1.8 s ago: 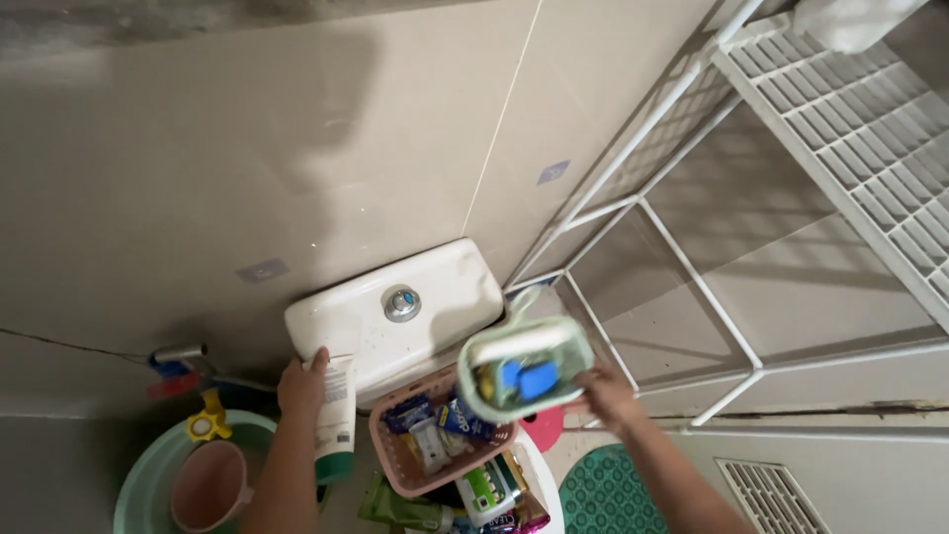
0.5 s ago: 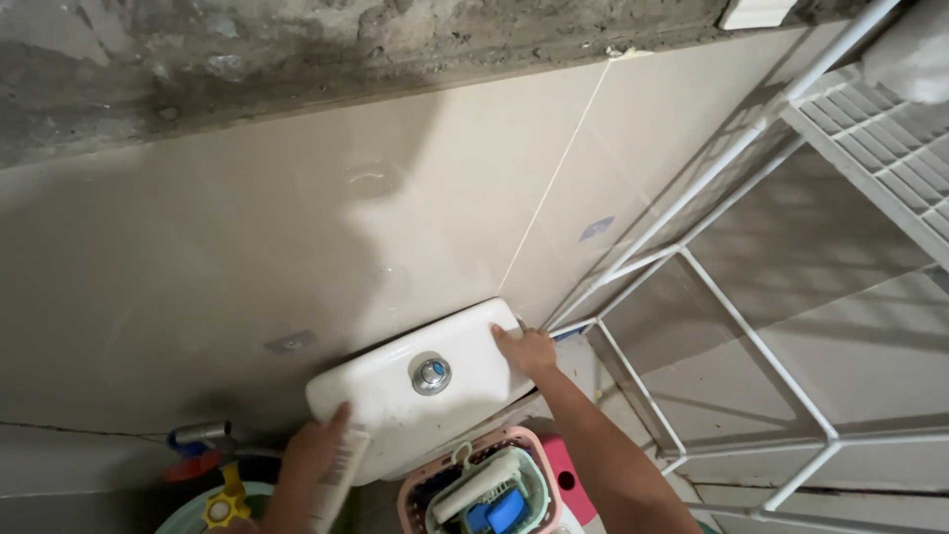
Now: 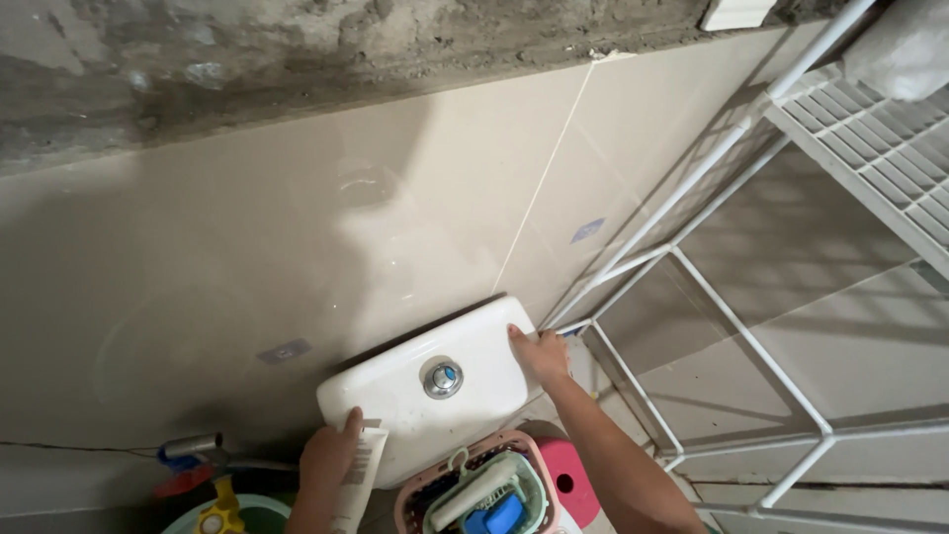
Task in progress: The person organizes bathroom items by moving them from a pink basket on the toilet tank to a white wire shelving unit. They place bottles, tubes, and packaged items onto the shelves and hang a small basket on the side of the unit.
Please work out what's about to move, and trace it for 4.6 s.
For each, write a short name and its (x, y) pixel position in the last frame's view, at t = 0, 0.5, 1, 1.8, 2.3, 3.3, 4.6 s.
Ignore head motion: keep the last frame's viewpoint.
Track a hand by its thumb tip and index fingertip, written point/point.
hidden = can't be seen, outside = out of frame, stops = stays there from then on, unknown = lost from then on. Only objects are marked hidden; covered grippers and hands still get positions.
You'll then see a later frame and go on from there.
mint green basket with hook: (485, 500) (485, 500) (485, 500) (517, 523) (607, 478) (865, 457) (530, 361)
white tube with green cap: (359, 478) (364, 479) (356, 505) outside outside outside (383, 442)
white bottle with teal label: (472, 492) (472, 492) (472, 492) (501, 516) (605, 442) (865, 390) (539, 335)
green soap dish with blue soap: (495, 515) (495, 515) (495, 515) outside (613, 486) (799, 442) (514, 366)
left hand: (356, 411)/(348, 450) (359, 410)/(353, 449) (313, 437)/(298, 452) (444, 466)/(424, 458) (534, 491)/(498, 451) (708, 379)/(685, 364) (291, 412)/(307, 404)
right hand: (510, 330)/(544, 334) (513, 341)/(545, 346) (525, 442)/(531, 439) (553, 494)/(561, 510) (667, 477)/(653, 475) outside (538, 430)/(563, 397)

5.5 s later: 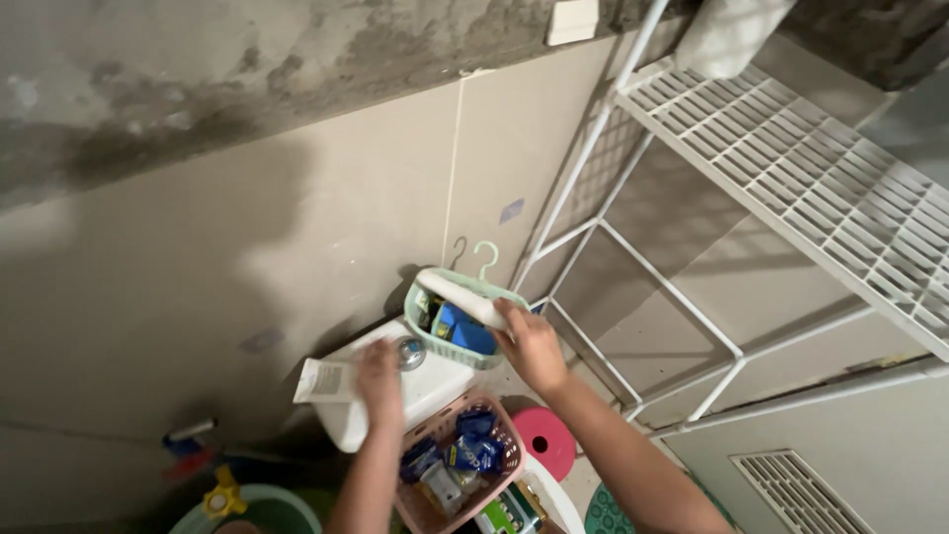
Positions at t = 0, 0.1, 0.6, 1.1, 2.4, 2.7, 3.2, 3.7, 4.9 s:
white tube with green cap: (332, 383) (332, 383) (319, 390) (443, 317) outside outside outside stops
white bottle with teal label: (464, 300) (440, 314) (254, 408) (361, 350) (538, 96) (521, 97) (600, 65) outside outside
left hand: (388, 341)/(383, 338) (425, 346)/(418, 337) (236, 403)/(254, 412) (332, 330)/(376, 336) (579, 79)/(558, 70) (562, 72)/(538, 66) (646, 38)/(616, 14) outside (519, 78)/(516, 65)
right hand: (492, 333)/(499, 305) (471, 352)/(481, 323) (343, 410)/(334, 376) (455, 320)/(429, 313) outside outside outside outside outside

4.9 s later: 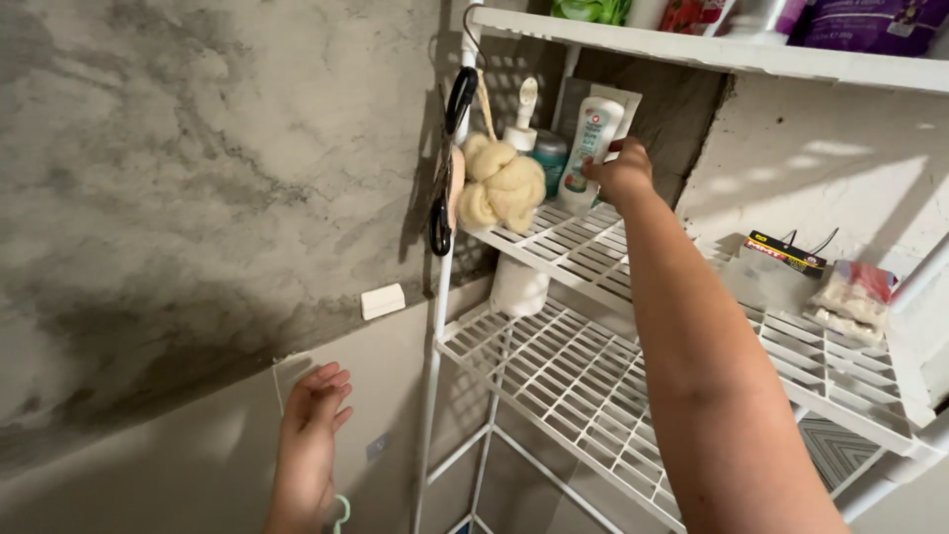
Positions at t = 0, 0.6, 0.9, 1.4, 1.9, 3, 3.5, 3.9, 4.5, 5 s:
white bottle with teal label: (590, 153) hidden hidden hidden (571, 180) hidden hidden hidden hidden hidden
green soap dish with blue soap: hidden outside outside outside (497, 357) (483, 324) stops
left hand: (331, 386)/(335, 369) outside outside outside outside/(300, 528) outside outside outside outside outside
right hand: (582, 170)/(612, 152) (435, 474)/(436, 466) outside outside (525, 360)/(528, 373) outside outside outside outside outside

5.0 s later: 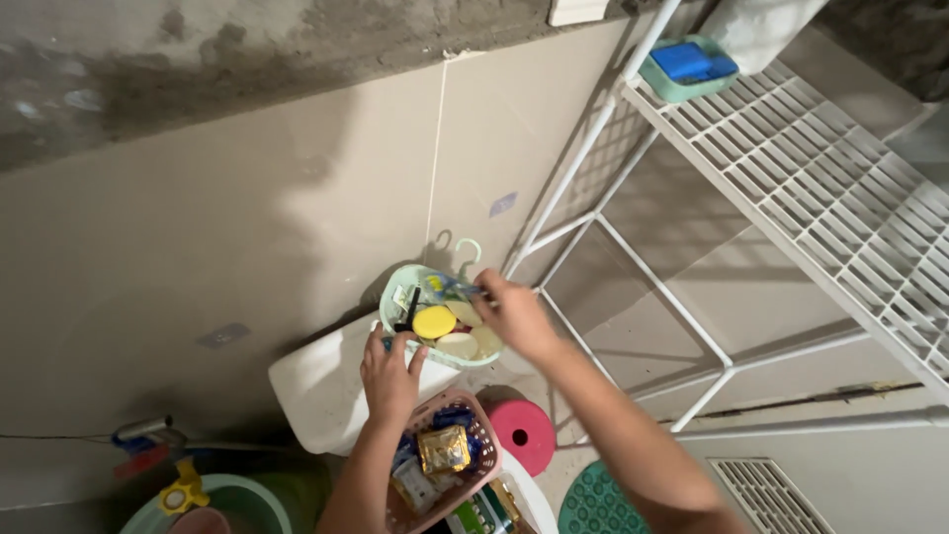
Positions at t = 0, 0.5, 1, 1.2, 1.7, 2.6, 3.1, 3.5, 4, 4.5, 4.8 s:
light blue sachet: (457, 288) (446, 488) (408, 447) stops
black razor: (409, 310) (409, 310) (417, 322) (435, 311) (439, 300) (411, 316) (418, 311) (415, 292) (409, 297) (407, 290) (401, 294)
white rectangular soap bar: (471, 308) (471, 308) (471, 308) hidden hidden hidden hidden (475, 309) (545, 65) (533, 10) (526, 13)
left hand: (426, 350)/(411, 338) (416, 356)/(408, 337) (431, 357)/(419, 342) (433, 353)/(415, 342) (449, 320)/(441, 314) (417, 323)/(407, 329) (420, 320)/(410, 323) (417, 308)/(408, 314) stops
right hand: (477, 299)/(479, 286) (468, 404)/(463, 394) (420, 312)/(426, 303) (454, 299)/(457, 296) (465, 317)/(459, 303) (471, 324)/(463, 311) (465, 328)/(455, 315) (486, 311)/(484, 298) (580, 69)/(587, 39) outside outside

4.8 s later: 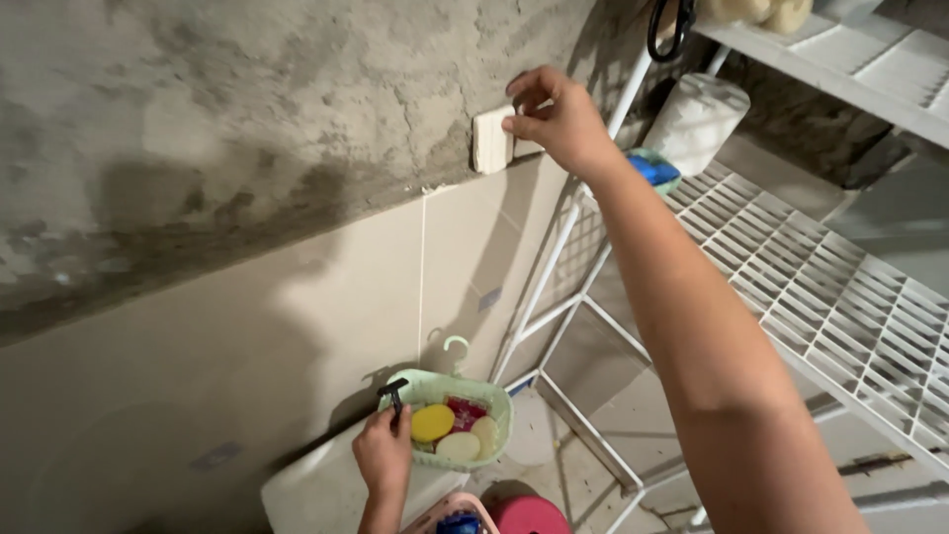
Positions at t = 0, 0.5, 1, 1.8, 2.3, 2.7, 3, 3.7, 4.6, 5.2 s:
mint green basket with hook: (445, 420) (445, 420) (439, 413) (438, 404) (532, 443) outside outside outside outside outside
black razor: (394, 399) (393, 403) (393, 403) (404, 396) (508, 399) outside outside outside outside outside
magenta and white sachet: (464, 412) (464, 412) (453, 416) (561, 408) outside outside outside outside hidden hidden
green and white torn wrapper: hidden hidden hidden hidden (493, 396) outside outside hidden hidden hidden
left hand: (408, 408)/(397, 412) (407, 413)/(398, 413) (405, 412)/(395, 413) (402, 409)/(367, 397) (485, 402)/(473, 402) outside outside outside outside outside
right hand: (507, 124)/(512, 96) (469, 397)/(457, 388) (465, 410)/(466, 410) (611, 409)/(606, 405) outside outside outside outside outside outside

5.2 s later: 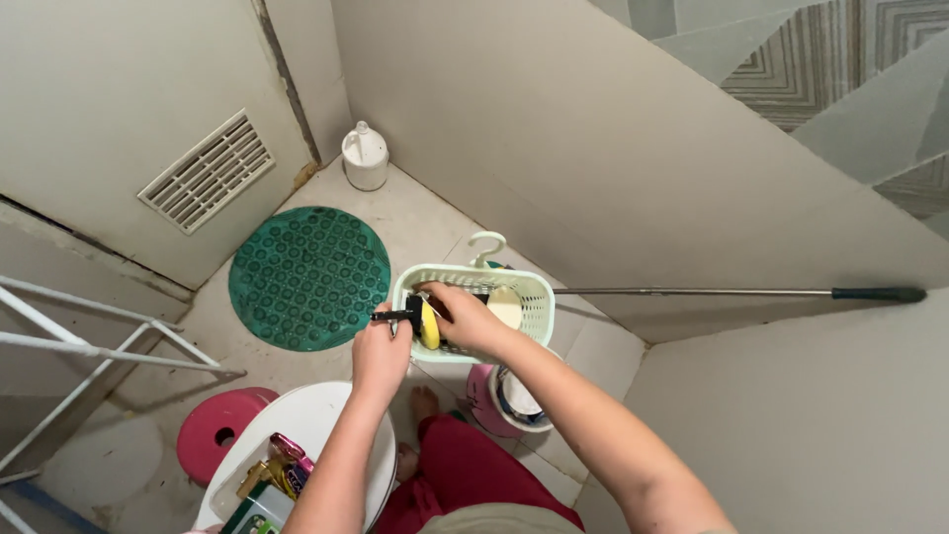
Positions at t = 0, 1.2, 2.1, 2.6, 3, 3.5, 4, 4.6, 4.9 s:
mint green basket with hook: (472, 313) (461, 323) (475, 309) (509, 320) (513, 328) (488, 318) (464, 310) (453, 312) (476, 311)
black razor: (399, 314) (441, 329) (461, 315) (485, 318) (491, 330) (499, 345) (476, 327) (466, 326) (481, 323)
green and white torn wrapper: hidden (592, 311) (555, 337) (555, 337) (555, 337) (555, 337) (555, 337) hidden hidden
pink torn sachet wrapper: hidden (450, 321) (466, 301) (476, 304) (476, 328) (504, 308) (581, 276) (537, 358) (545, 364)
left hand: (405, 319)/(398, 309) (399, 327)/(388, 316) (428, 329)/(417, 326) (451, 331)/(442, 325) (451, 334)/(444, 325) (437, 332)/(430, 329) (419, 337)/(405, 332) (410, 337)/(395, 336) (428, 329)/(415, 324)
right hand: (432, 318)/(419, 291) (605, 306)/(603, 294) (559, 336)/(555, 322) (502, 307)/(493, 287) (496, 326)/(486, 309) (533, 317)/(522, 302) (595, 282)/(595, 268) (543, 358)/(535, 361) (546, 366)/(542, 348)

